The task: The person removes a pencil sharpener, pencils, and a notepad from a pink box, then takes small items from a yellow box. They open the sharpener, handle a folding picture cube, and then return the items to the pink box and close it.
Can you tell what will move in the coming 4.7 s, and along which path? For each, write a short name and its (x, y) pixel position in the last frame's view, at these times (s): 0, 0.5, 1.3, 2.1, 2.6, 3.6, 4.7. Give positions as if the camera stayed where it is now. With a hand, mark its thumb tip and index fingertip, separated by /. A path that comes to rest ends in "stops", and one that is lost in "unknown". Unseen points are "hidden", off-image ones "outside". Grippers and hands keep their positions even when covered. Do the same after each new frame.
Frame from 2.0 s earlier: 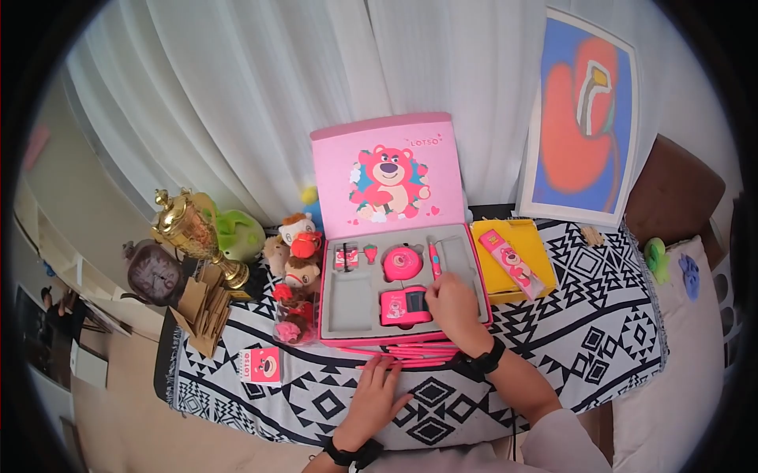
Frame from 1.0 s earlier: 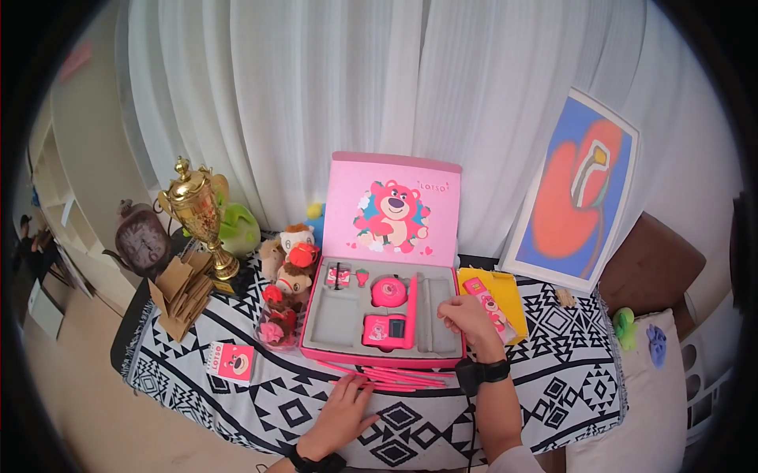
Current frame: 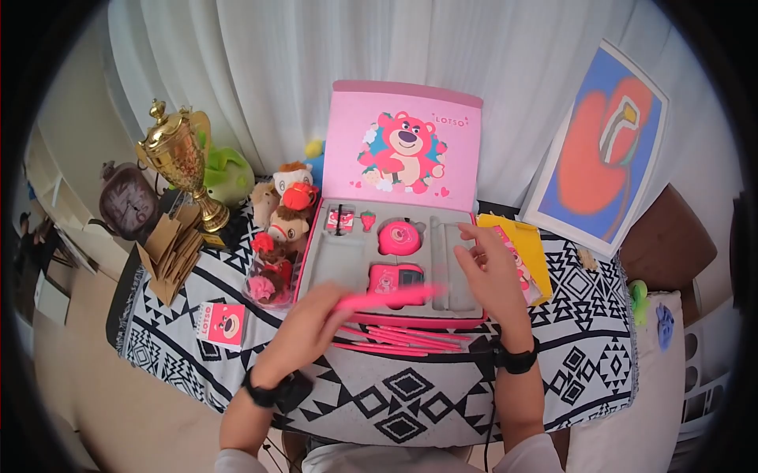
pink electric eraser pen: (385, 298) (314, 366) (280, 358) stops
round pink desk vacuum: (399, 238) (399, 238) (393, 235) (403, 220) (504, 367) (533, 357) hidden
small clear refill case with pink label: (340, 220) (340, 220) (340, 220) (340, 220) (340, 220) (343, 216) (381, 390)
left hand: (350, 314)/(352, 299) (289, 375)/(290, 363) (313, 380)/(302, 360) (335, 387)/(327, 369) (302, 366)/(295, 338) (329, 223)/(334, 214) (338, 393)/(340, 378)
right hand: (456, 252)/(464, 228) (398, 379)/(391, 352) (384, 253)/(404, 236) (390, 233)/(425, 202) (504, 394)/(509, 343) (526, 376)/(553, 344) (396, 301)/(395, 268)

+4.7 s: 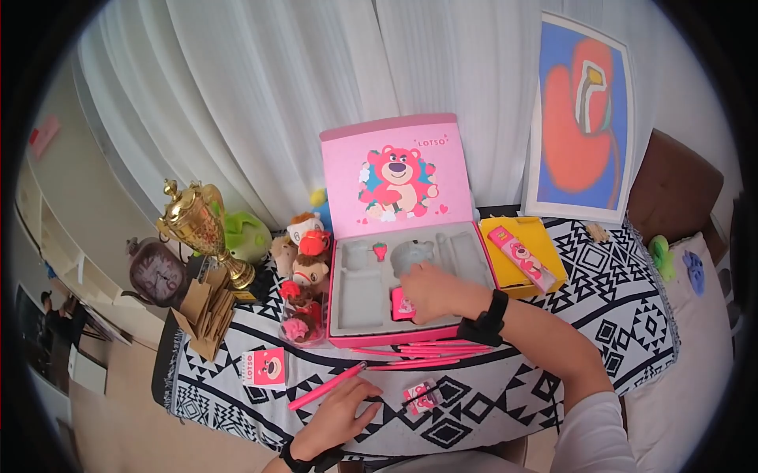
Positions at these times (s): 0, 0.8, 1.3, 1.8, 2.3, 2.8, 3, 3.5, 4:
small clear refill case with pink label: (422, 399) (422, 399) (422, 399) (422, 399) (422, 399) (422, 399) (425, 397) (422, 386) (413, 355)
pink pencil sharpener: (409, 304) (319, 371) (313, 369) stops
strawberry-shaped eraser: (380, 251) (380, 251) (380, 251) (378, 247) (376, 243) (469, 377) (479, 362) stops
black elastic band: (422, 395) (422, 395) (422, 395) (422, 395) (422, 395) (422, 395) (426, 391) (422, 386) (411, 347)
left hand: (378, 408)/(378, 395) (360, 411)/(359, 406) (331, 403)/(333, 400) (330, 406)/(331, 402) (331, 405)/(331, 403) (398, 425)/(384, 398) (427, 412)/(419, 379) (429, 409)/(429, 367) (422, 337)/(423, 334)
right hand: (419, 318)/(413, 288) (328, 390)/(309, 350) (309, 344)/(310, 330) (381, 248)/(380, 246) (384, 242)/(384, 241) (478, 377)/(475, 369) (487, 377)/(486, 364) (429, 398)/(424, 369) (422, 357)/(432, 358)

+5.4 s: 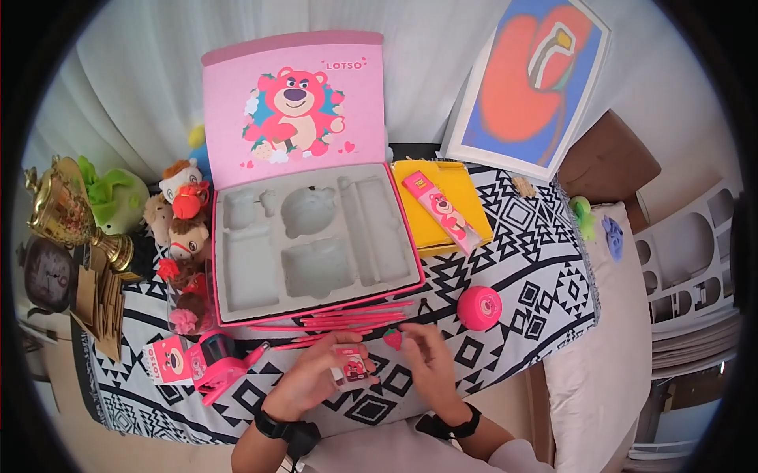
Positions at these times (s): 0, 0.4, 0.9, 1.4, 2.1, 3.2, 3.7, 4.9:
small clear refill case with pink label: (353, 365) (362, 379) (353, 369) (345, 373) (327, 389) (329, 382) (354, 380) (358, 378)
black elastic band: (409, 335) (424, 316) (424, 316) (424, 316) (424, 316) hidden hidden hidden
bunch of white eraser refills: hidden hidden (357, 360) (356, 372) hidden (412, 324) stops
left hand: (348, 349)/(362, 341) (373, 381)/(355, 343) (361, 391)/(343, 338) (350, 376)/(331, 331) (334, 417)/(295, 406) (350, 434)/(337, 402) (358, 406)/(362, 386) (338, 369)/(343, 358)
right hand: (404, 342)/(405, 323) (344, 341)/(315, 358) (364, 334)/(340, 342) (345, 346)/(321, 353) (348, 365)/(353, 385) (424, 344)/(424, 309) (376, 378)/(373, 366) (453, 351)/(451, 339)

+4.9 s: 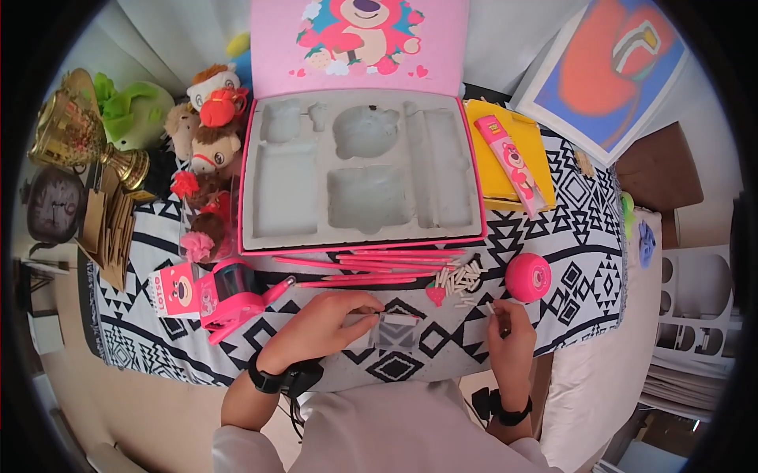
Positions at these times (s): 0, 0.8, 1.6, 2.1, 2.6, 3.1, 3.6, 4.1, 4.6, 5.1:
right hand: (495, 319)/(496, 306) (410, 353)/(386, 343) (449, 293)/(459, 271) (447, 293)/(452, 285) (397, 348)/(391, 339) (409, 342)/(398, 331) (452, 293)/(460, 282) (443, 311)/(450, 304) (395, 347)/(395, 340) (438, 305)/(444, 293)

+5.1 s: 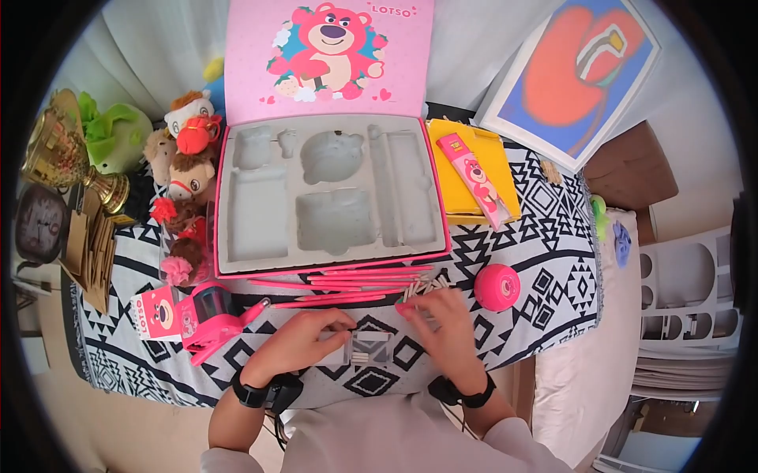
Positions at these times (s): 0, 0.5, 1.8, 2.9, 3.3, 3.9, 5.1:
right hand: (408, 319)/(413, 307) (433, 312)/(438, 303) (373, 358)/(365, 346) (444, 323)/(446, 317) (443, 322)/(449, 317) (369, 358)/(365, 349) (447, 320)/(448, 311)

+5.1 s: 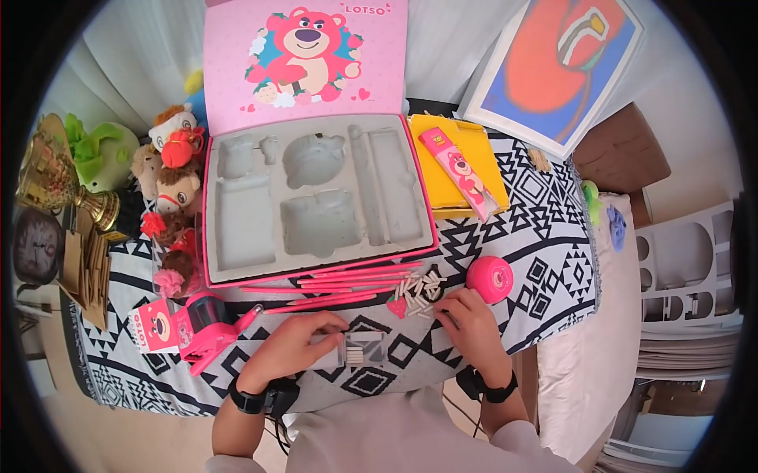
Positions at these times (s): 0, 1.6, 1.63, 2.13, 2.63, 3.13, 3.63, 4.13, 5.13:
right hand: (440, 316)/(440, 307) (417, 305)/(420, 296) (417, 305)/(420, 297) (400, 321)/(402, 313) (361, 352)/(357, 342) (419, 314)/(420, 305) (419, 321)/(419, 312) (382, 342)/(378, 333) (384, 338)/(378, 330)

